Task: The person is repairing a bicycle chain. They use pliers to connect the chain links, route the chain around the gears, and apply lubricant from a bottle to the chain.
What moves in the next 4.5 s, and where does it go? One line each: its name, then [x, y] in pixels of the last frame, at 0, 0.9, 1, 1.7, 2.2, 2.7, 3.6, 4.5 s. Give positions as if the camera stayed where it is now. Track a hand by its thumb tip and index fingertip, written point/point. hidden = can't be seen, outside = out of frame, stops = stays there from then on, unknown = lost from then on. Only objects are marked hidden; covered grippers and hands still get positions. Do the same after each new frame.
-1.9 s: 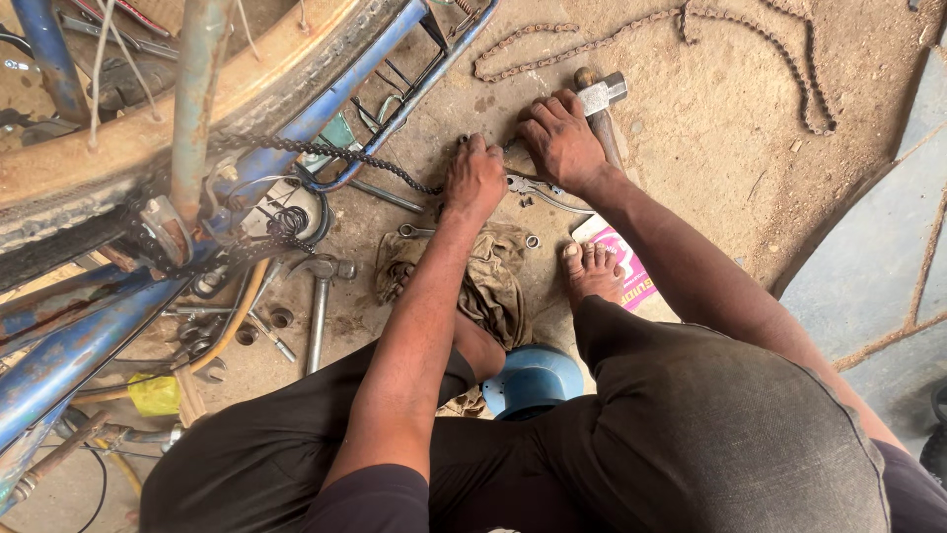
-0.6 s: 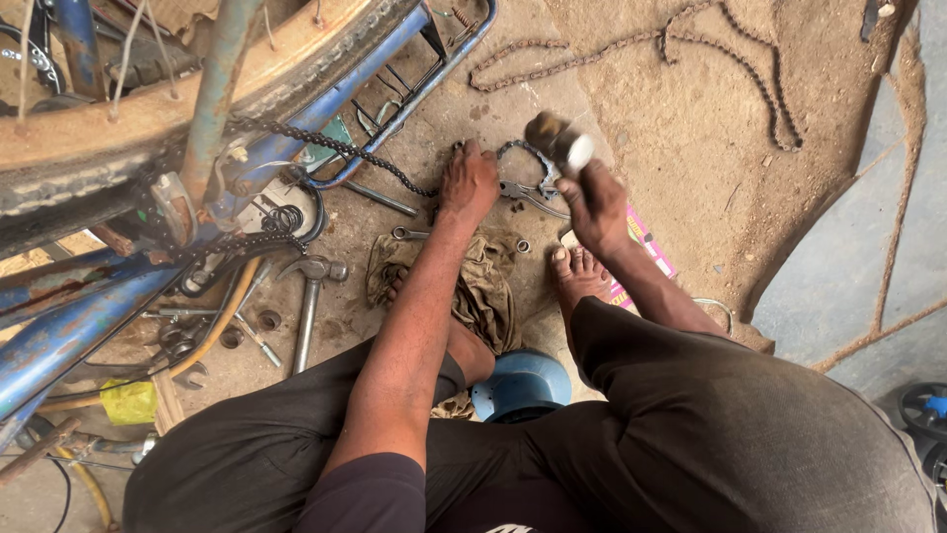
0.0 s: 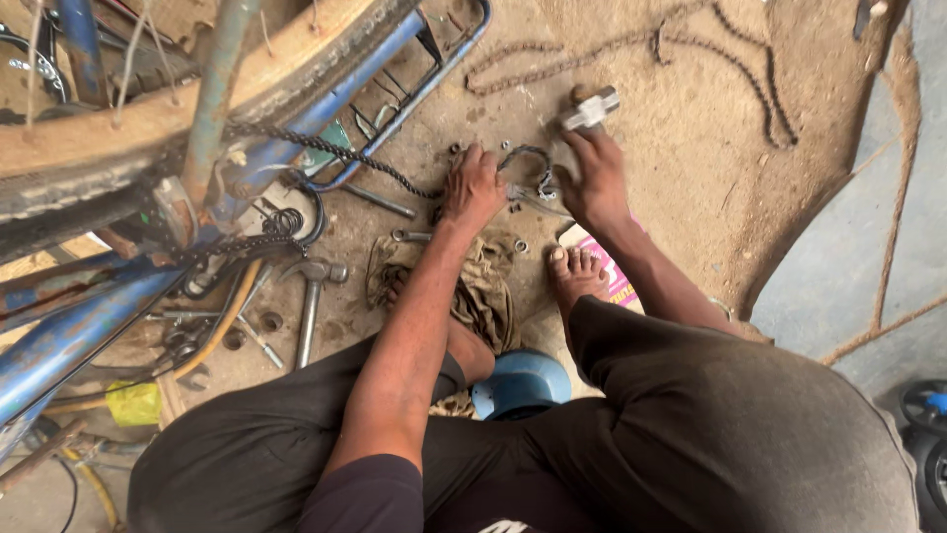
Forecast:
long black bicycle chain: [348, 154] [370, 173] [354, 204] [363, 203] [365, 177] [320, 160] [304, 181] [332, 169]
wooden-handled hammer: [593, 121] [580, 284] stops
metal pliers: [533, 198] [533, 198] [533, 198] [533, 198] [533, 198] [533, 198] [521, 149] [519, 251]
short piece of chain: [533, 157] [515, 225] [498, 242] [494, 242] [490, 242] [550, 204] [660, 135] [660, 135]
left hand: [496, 175]/[493, 160] [499, 253]/[497, 233] [485, 257]/[479, 245] [469, 325]/[463, 327] [473, 242]/[468, 261] [475, 272]/[474, 269] [488, 192]/[492, 179] [512, 189]/[509, 187]
right hand: [560, 169]/[568, 137] [530, 228]/[543, 217] [498, 251]/[503, 240] [525, 306]/[553, 310] [503, 234]/[490, 228] [523, 139]/[524, 107] [545, 158]/[545, 148] [493, 127]/[510, 106]

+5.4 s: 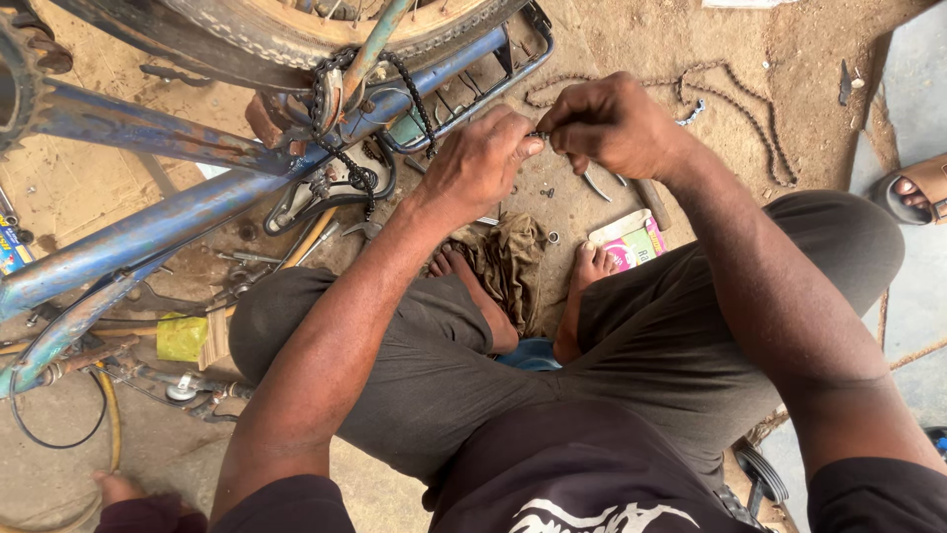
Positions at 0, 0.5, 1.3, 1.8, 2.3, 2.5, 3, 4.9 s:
long black bicycle chain: [419, 107] [416, 100] [418, 97] [418, 98] [425, 104] [426, 105] [422, 90] [557, 32]
left hand: [533, 144]/[527, 138] [536, 127]/[535, 111] [538, 127]/[538, 109] [537, 129]/[535, 112] [541, 135]/[541, 119] [546, 132]/[544, 117] [549, 90]/[549, 66] [235, 193]/[238, 203]
right hand: [556, 134]/[547, 138] [568, 184]/[556, 175] [551, 192]/[555, 193] [563, 181]/[556, 183] [559, 201]/[557, 202] [558, 202]/[561, 198] [558, 111]/[561, 101] outside

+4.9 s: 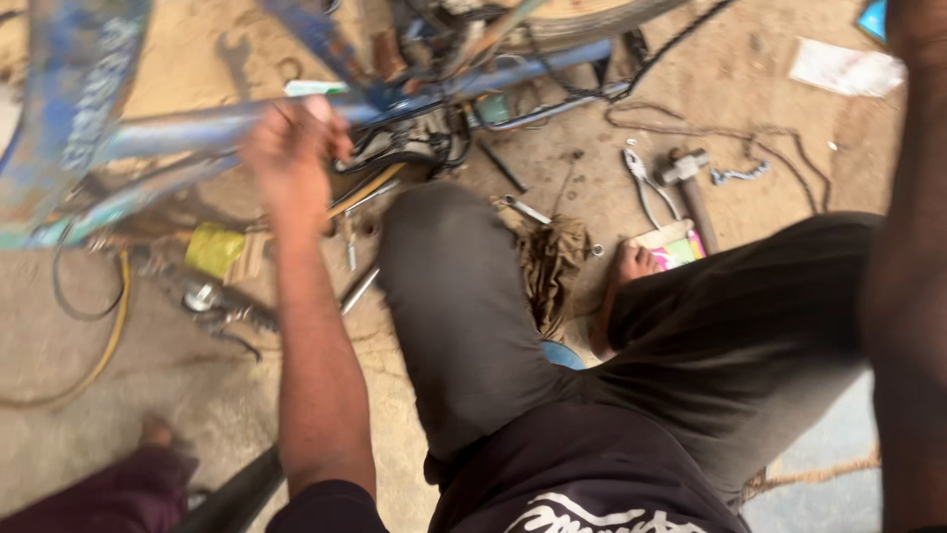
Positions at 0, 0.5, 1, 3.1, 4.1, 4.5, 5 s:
long black bicycle chain: [651, 62] [650, 69] [648, 76] [642, 83] [640, 49] [625, 62] [645, 49]
left hand: [335, 112]/[332, 124] [399, 247]/[396, 255] [467, 176]/[442, 163] [113, 146]/[138, 152] [651, 69]/[655, 47] [649, 72]/[651, 53] [657, 66]/[653, 46]

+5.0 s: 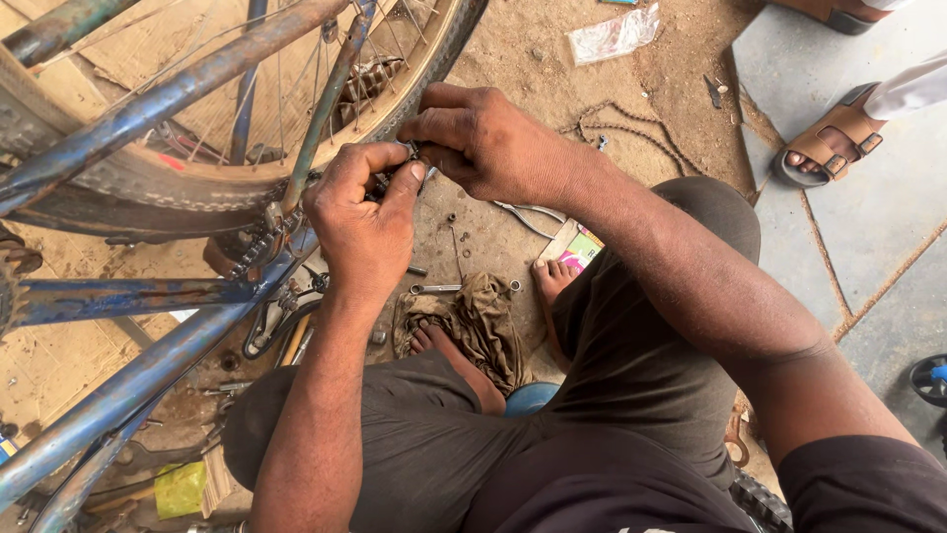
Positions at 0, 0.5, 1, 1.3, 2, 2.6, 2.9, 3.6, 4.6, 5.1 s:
long black bicycle chain: [400, 163] [405, 166] [414, 173] [414, 168] [361, 190] [376, 172] [379, 150] [368, 147] [385, 145] [381, 138]
left hand: [419, 167]/[403, 159] [407, 156]/[394, 143] [414, 161]/[400, 155] [406, 158]/[388, 144] [341, 178]/[339, 180] [354, 167]/[365, 155] [363, 154]/[374, 138] [360, 160]/[370, 143] [375, 161]/[383, 141] [369, 154]/[379, 136]
right hand: [417, 163]/[403, 136] [421, 151]/[406, 129] [413, 164]/[399, 137] [412, 160]/[398, 138] [468, 199]/[451, 195] [456, 171]/[433, 163] [471, 219]/[468, 213] [471, 240]/[473, 241] [465, 244]/[470, 240] [471, 244]/[479, 240]

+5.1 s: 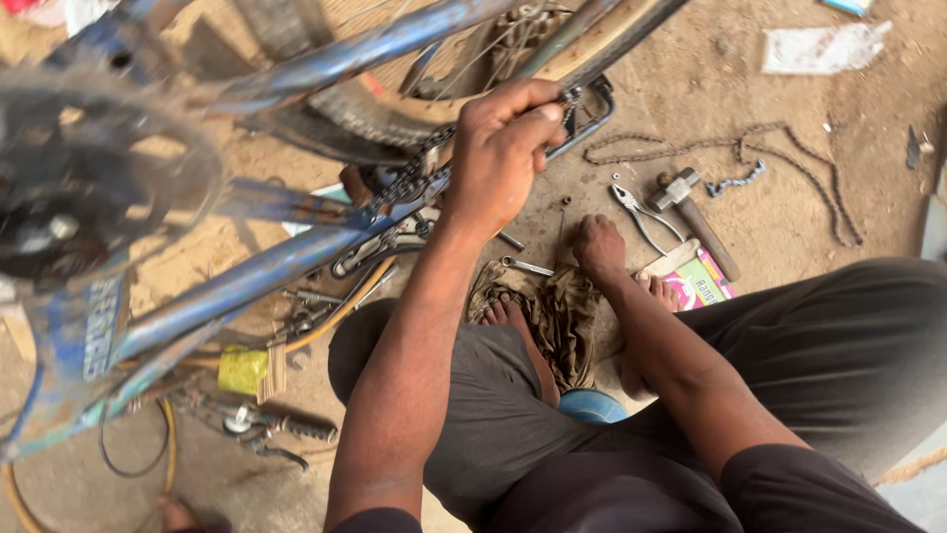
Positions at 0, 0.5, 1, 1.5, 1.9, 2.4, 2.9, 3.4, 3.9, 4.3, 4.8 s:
long black bicycle chain: [571, 101] [574, 93] [570, 97] [577, 100] [582, 99] [589, 99] [588, 89] [588, 88] [598, 115] [579, 92] [584, 101]
left hand: [553, 115]/[567, 98] [554, 105]/[568, 90] [552, 111]/[569, 93] [558, 114]/[576, 99] [562, 114]/[581, 97] [569, 109]/[586, 88] [570, 101]/[591, 85] [570, 103]/[590, 85] [596, 122]/[593, 82] [571, 100]/[567, 75] [581, 104]/[575, 76]
right hand: [575, 226]/[583, 224] [572, 234]/[581, 231] [585, 223]/[591, 225] [576, 229]/[577, 220] [606, 145]/[604, 138] [608, 107]/[612, 92] [605, 95]/[611, 84] [598, 97]/[604, 76] [606, 115]/[607, 98] [605, 84]/[586, 109] [596, 103]/[592, 86]

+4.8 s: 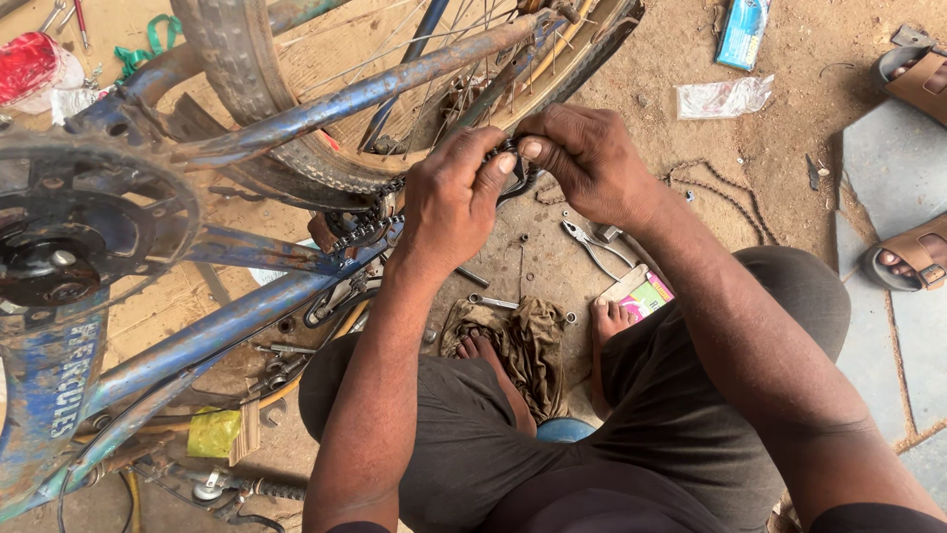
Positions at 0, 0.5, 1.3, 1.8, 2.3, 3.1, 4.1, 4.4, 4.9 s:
long black bicycle chain: [512, 152] [509, 147] [508, 145] [530, 150] [505, 147] [522, 149] [526, 159] [487, 150] [509, 158]
left hand: [509, 154]/[503, 133] [501, 154]/[497, 137] [497, 150]/[494, 137] [515, 163]/[513, 125] [498, 150]/[501, 142] [512, 153]/[510, 149] [510, 160]/[516, 149] [474, 146]/[483, 144] [501, 138]/[508, 146]
right hand: [520, 153]/[518, 141] [519, 170]/[514, 161] [511, 172]/[509, 151] [533, 164]/[538, 137] [518, 179]/[517, 153] [524, 170]/[536, 167] [522, 180]/[523, 179] [568, 145]/[556, 134] [558, 131]/[556, 120]

